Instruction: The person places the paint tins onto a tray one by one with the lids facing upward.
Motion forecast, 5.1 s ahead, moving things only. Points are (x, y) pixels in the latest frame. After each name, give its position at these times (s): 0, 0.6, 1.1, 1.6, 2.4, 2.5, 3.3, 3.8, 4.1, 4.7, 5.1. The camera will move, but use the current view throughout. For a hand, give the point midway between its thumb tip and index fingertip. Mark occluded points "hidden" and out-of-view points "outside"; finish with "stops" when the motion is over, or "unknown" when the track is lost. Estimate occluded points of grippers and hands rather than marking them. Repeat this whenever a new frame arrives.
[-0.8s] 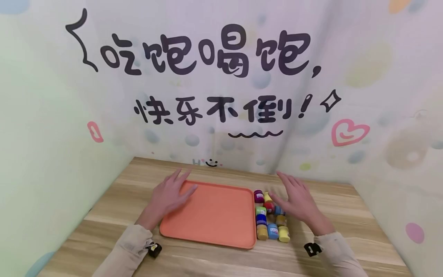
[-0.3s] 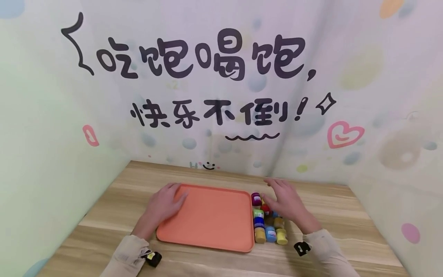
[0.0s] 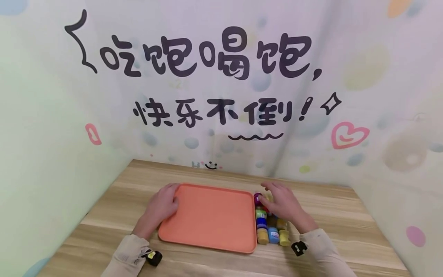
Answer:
purple paint tin: (258, 199) (258, 199) (258, 197) (259, 196) (257, 189) (255, 189) (246, 190) (234, 189) (225, 191) (219, 192) (214, 189)
right hand: (259, 191) (257, 194) (254, 198) (254, 198) (252, 189) (251, 189) (241, 189) (231, 189) (223, 192) (216, 192) (213, 190)

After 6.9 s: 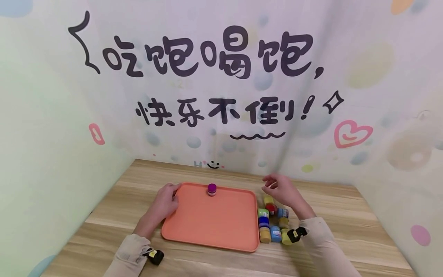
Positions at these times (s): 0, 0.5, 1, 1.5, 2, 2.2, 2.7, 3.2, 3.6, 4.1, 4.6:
yellow paint tin: (268, 200) (268, 200) (267, 200) (265, 199) (265, 199) (265, 198) (262, 193) (252, 190) (241, 190) (230, 190) (223, 191)
right hand: (262, 185) (265, 192) (265, 196) (264, 198) (264, 198) (263, 197) (259, 191) (251, 190) (240, 190) (228, 191) (221, 192)

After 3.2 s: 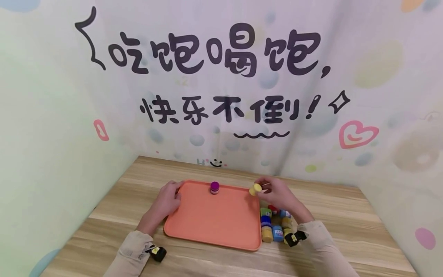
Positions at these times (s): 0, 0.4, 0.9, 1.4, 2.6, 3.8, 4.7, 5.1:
yellow paint tin: (255, 189) (244, 189) (233, 189) (226, 190) stops
right hand: (254, 189) (243, 189) (231, 190) (224, 190) (230, 186) (262, 191) (271, 206) (271, 209)

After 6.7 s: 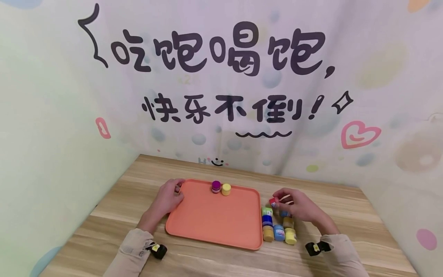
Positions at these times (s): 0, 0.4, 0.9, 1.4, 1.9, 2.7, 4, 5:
red paint tin: (273, 202) (271, 198) (266, 195) (256, 192) (247, 191) (240, 190) (235, 189) (235, 190)
right hand: (272, 201) (271, 197) (265, 193) (254, 191) (245, 190) (237, 189) (233, 188) (253, 187)

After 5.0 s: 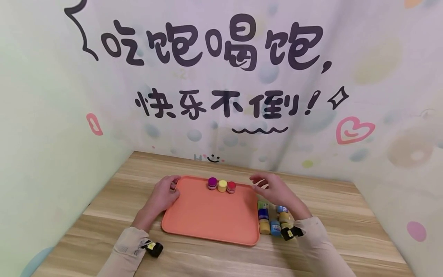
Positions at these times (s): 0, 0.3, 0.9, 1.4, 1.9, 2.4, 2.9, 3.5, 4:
light green paint tin: (262, 205) (262, 205) (262, 205) (262, 205) (262, 205) (262, 205) (262, 204) (262, 202) (261, 196)
right hand: (250, 184) (254, 189) (258, 200) (257, 204) (255, 204) (255, 204) (259, 201) (257, 202) (257, 195)

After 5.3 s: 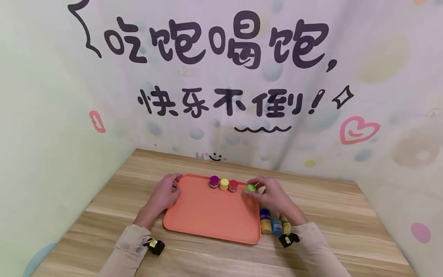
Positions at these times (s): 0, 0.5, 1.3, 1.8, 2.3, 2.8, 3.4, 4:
right hand: (246, 189) (242, 187) (239, 186) (241, 185) (249, 182) (262, 185) (275, 195) (277, 205)

